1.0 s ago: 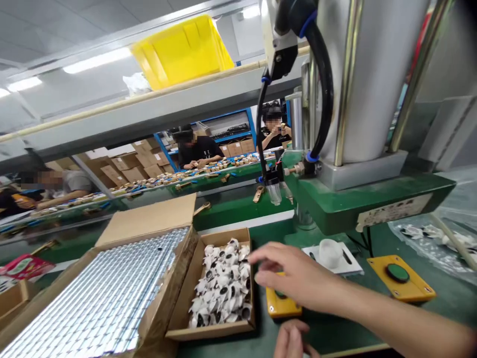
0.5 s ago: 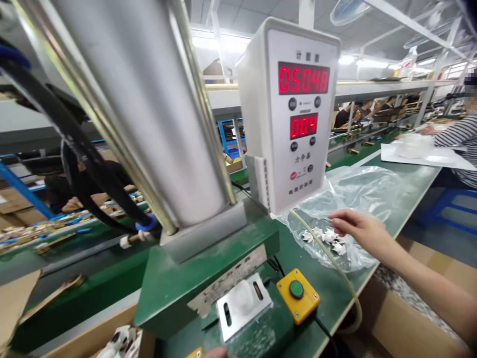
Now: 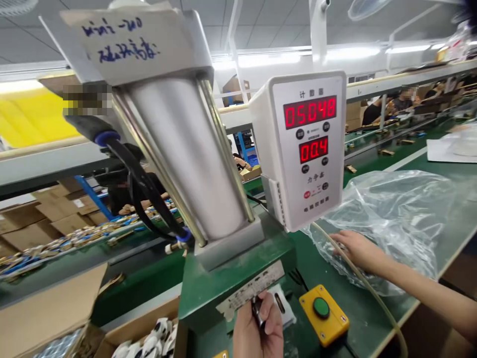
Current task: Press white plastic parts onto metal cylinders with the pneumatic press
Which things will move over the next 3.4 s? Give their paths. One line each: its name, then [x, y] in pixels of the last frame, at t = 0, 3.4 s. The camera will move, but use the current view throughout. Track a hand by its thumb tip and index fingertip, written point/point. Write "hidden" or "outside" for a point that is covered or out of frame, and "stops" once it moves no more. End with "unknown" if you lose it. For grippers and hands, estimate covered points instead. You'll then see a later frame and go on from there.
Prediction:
right hand: [336, 244]/[329, 238] [345, 236]/[340, 234]

